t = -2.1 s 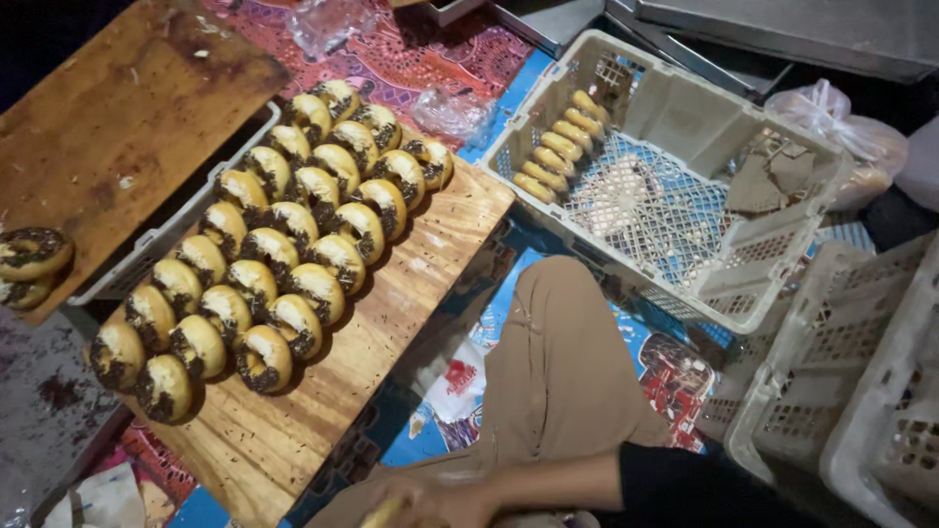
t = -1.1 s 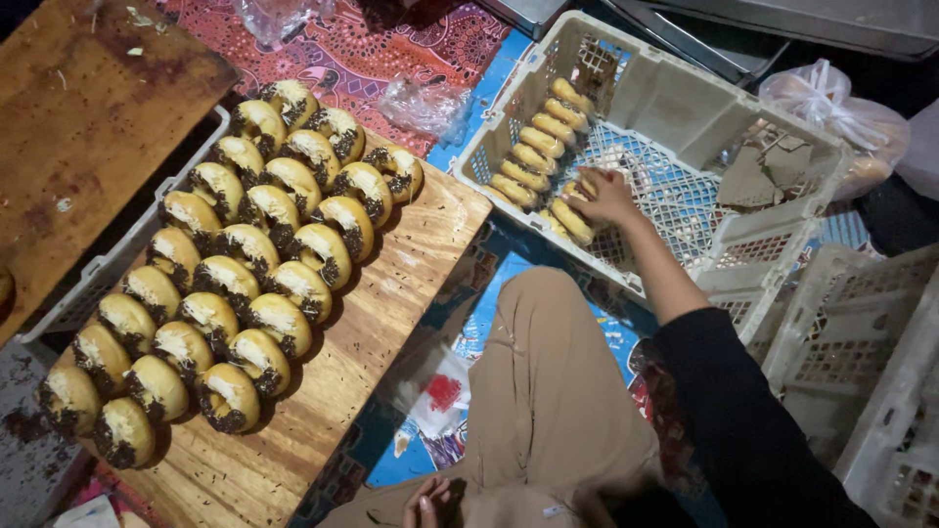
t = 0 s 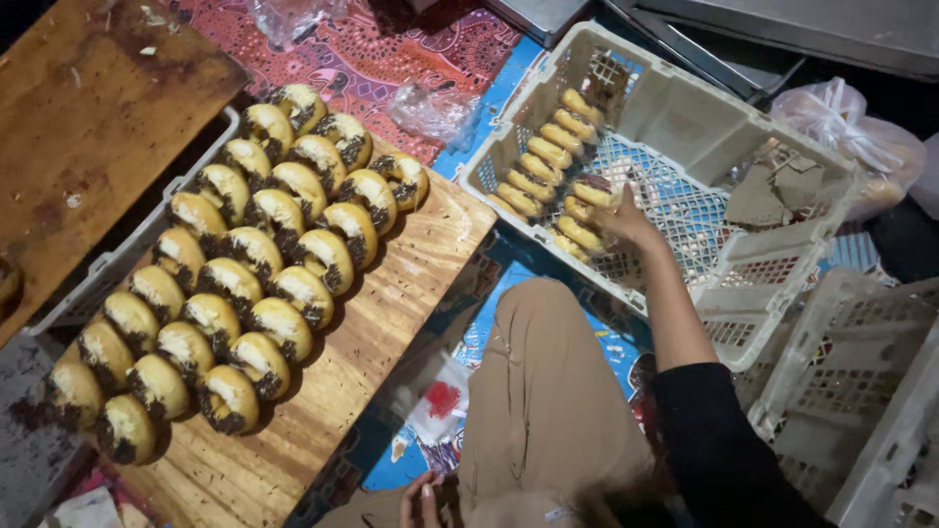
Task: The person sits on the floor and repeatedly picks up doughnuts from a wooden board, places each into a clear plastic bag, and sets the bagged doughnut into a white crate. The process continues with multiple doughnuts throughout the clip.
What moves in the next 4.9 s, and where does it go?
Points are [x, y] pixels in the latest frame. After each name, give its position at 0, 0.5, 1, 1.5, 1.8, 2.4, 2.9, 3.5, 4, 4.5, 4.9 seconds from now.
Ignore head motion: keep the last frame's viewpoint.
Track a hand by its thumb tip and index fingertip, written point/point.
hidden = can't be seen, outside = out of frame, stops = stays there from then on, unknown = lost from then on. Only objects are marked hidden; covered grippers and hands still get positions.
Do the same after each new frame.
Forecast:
chocolate and cheese doughnut: [229, 399] [229, 399] [229, 399] [229, 399] [229, 399] [218, 433] outside outside outside outside outside
clear plastic bag with red logo: hidden hidden [429, 407] [427, 443] [350, 519] outside outside outside outside outside outside
left hand: [425, 478]/[427, 465] [427, 444]/[397, 424] [420, 433]/[399, 424] [436, 484]/[432, 449] outside outside outside outside outside outside outside
right hand: [589, 202]/[612, 168] [433, 438]/[425, 422] [430, 373]/[424, 366] [484, 441]/[467, 424] [419, 516]/[362, 478] [224, 487]/[128, 450] outside outside outside outside outside

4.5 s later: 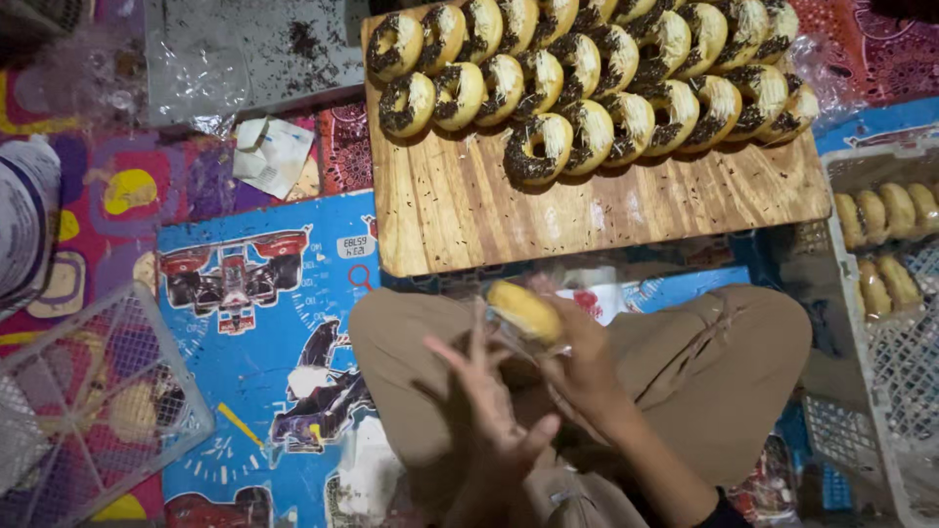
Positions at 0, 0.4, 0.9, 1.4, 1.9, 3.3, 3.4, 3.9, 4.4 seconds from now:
chocolate and cheese doughnut: [524, 314] [495, 390] [437, 351] [515, 292] hidden hidden hidden hidden [511, 283]
chocolate and cheese doughnut: [537, 148] [537, 148] [537, 148] [537, 148] [537, 148] [513, 302] [501, 305] [497, 305] [602, 400]
clear plastic bag with red logo: [524, 320] [495, 387] [438, 349] [515, 294] hidden hidden hidden hidden [511, 284]
clear plastic bag with red logo: hidden hidden hidden hidden [571, 300] [479, 298] [484, 302] [492, 311] [598, 393]
left hand: [499, 383]/[446, 316] [451, 327]/[465, 342] [413, 356]/[410, 368] [496, 288]/[494, 285] [557, 296]/[542, 279] [446, 292]/[476, 247] [449, 304]/[461, 251] [504, 323]/[537, 268] [581, 373]/[585, 352]
right hand: [524, 353]/[537, 293] [521, 324]/[510, 327] [477, 353]/[483, 363] [598, 278]/[598, 269] [603, 306]/[598, 297] [510, 346]/[577, 257] [516, 346]/[566, 264] [535, 361]/[553, 333] [577, 353]/[575, 312]

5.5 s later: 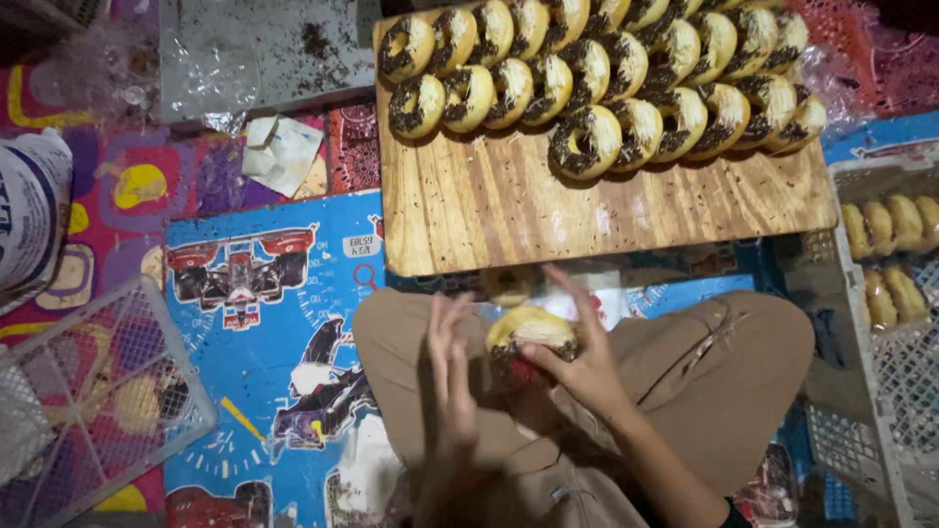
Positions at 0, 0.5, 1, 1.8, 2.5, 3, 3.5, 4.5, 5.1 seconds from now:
chocolate and cheese doughnut: [531, 342] [467, 344] [471, 317] [465, 294] [483, 280] [483, 280] hidden hidden hidden
bagged doughnut with red logo: hidden hidden [578, 313] [552, 322] [517, 363] [444, 345] [419, 357] hidden [494, 285]
bagged doughnut with red logo: hidden hidden hidden hidden hidden hidden hidden [587, 338] [495, 355]
clear plastic bag with red logo: [530, 353] [468, 343] [471, 318] [465, 295] [483, 282] [483, 282] hidden hidden hidden
left hand: [471, 350]/[460, 311] [425, 323]/[427, 323] [438, 318]/[433, 321] [433, 288]/[424, 277] [481, 313]/[484, 316] [415, 376]/[414, 384] [381, 368]/[366, 362] [528, 295]/[506, 292] [454, 324]/[451, 324]
right hand: [529, 343]/[548, 280] [511, 306]/[506, 311] [570, 305]/[572, 298] [581, 313]/[578, 314] [555, 311]/[553, 315] [486, 358]/[491, 362] [512, 335]/[498, 319] [630, 318]/[623, 321] [523, 310]/[525, 314]

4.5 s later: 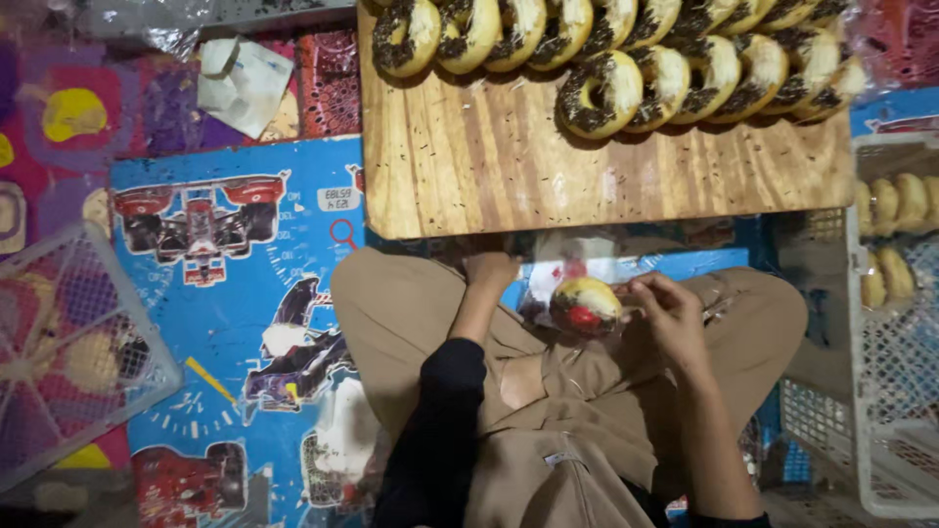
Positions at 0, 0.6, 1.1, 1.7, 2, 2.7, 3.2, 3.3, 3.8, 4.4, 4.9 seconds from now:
chocolate and cheese doughnut: [599, 94] [599, 94] [599, 94] [599, 94] [599, 94] [599, 94] [599, 94] [599, 94] [599, 94] [599, 94] [580, 253]
bagged doughnut with red logo: [585, 307] [487, 325] [425, 325] [425, 310] [474, 266] hidden hidden hidden [504, 247] stops
clear plastic bag with red logo: hidden hidden hidden hidden hidden hidden [567, 266] [571, 266] [628, 245] [423, 238] [451, 220]
left hand: [523, 253]/[499, 248] [444, 290]/[441, 289] [398, 344]/[395, 354] [393, 334]/[393, 343] [456, 284]/[446, 283] [516, 250]/[506, 244] [526, 249]/[505, 227] [536, 254]/[507, 244] [628, 319]/[644, 299] [386, 227]/[408, 214] [403, 222]/[427, 209]
right hand: [631, 286]/[623, 289] [519, 277]/[521, 280] [464, 328]/[475, 338] [453, 345]/[449, 304] [582, 267]/[590, 266] [593, 244]/[589, 237] [596, 254]/[595, 253] [594, 263]/[587, 257] [619, 303]/[614, 274] [542, 267]/[526, 203] [567, 281]/[653, 164]

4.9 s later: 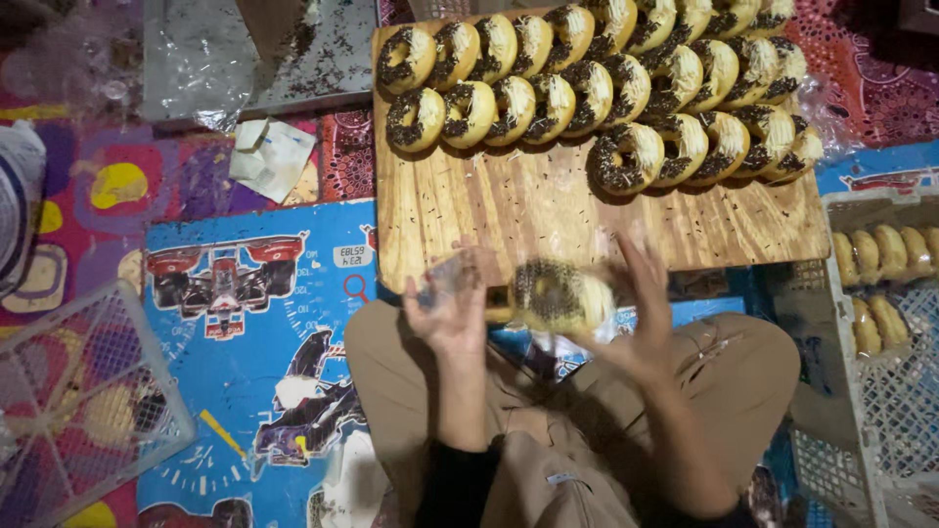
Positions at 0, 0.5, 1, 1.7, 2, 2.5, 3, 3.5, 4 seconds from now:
chocolate and cheese doughnut: [562, 299] [524, 332] [540, 339] [591, 417] [615, 451] [600, 427] [537, 352] [523, 423] [437, 335]
clear plastic bag with red logo: [450, 279] [507, 332] [539, 354] [578, 406] [620, 450] [600, 425] [541, 359] [525, 429] [438, 337]
left hand: [408, 281]/[430, 269] [491, 329]/[510, 281] [526, 365]/[560, 301] [541, 352]/[547, 339] [598, 405]/[610, 398] [572, 405]/[584, 394] [538, 419]/[504, 368] [478, 373]/[488, 382] [409, 371]/[405, 374]
right hand: [553, 324]/[613, 223] [554, 379]/[588, 318] [569, 388]/[646, 338] [586, 404]/[579, 387] [611, 396]/[621, 367] [620, 407]/[616, 380] [551, 373]/[556, 319] [554, 385]/[547, 365] [486, 352]/[481, 354]

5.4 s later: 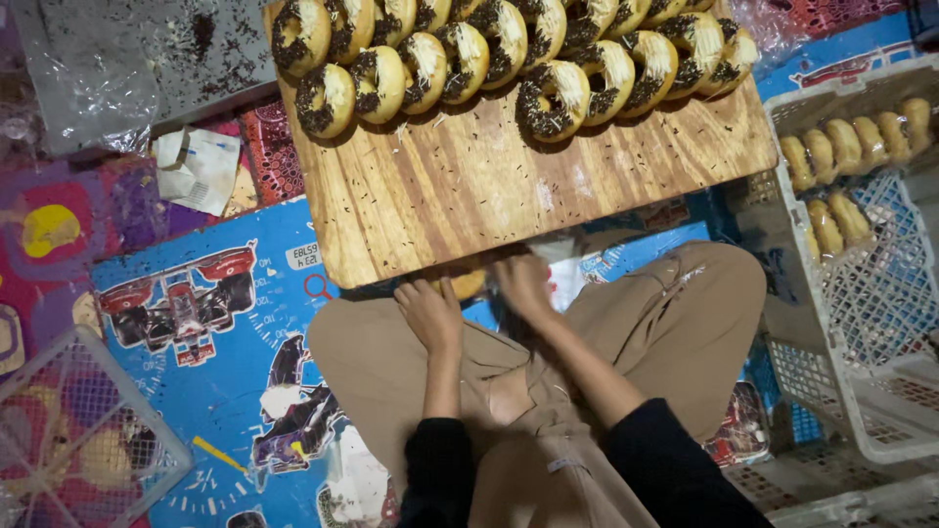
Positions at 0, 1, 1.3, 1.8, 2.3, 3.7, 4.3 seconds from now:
chocolate and cheese doughnut: [553, 100] [553, 100] [553, 100] [529, 142] [491, 332] [558, 429] [464, 352]
clear plastic bag with red logo: hidden [569, 285] [470, 301] [399, 278] [440, 309] [546, 412] [460, 351]
left hand: [447, 277]/[427, 285] [619, 363]/[611, 313] [433, 279]/[452, 263] [360, 275]/[375, 274] [403, 305]/[417, 280] [522, 402]/[519, 398] [455, 410]/[416, 356]
right hand: [497, 264]/[510, 269] [575, 314]/[577, 264] [509, 370]/[485, 318] [540, 184]/[526, 80] [489, 377]/[534, 284] [557, 419]/[532, 390] [504, 376]/[497, 319]

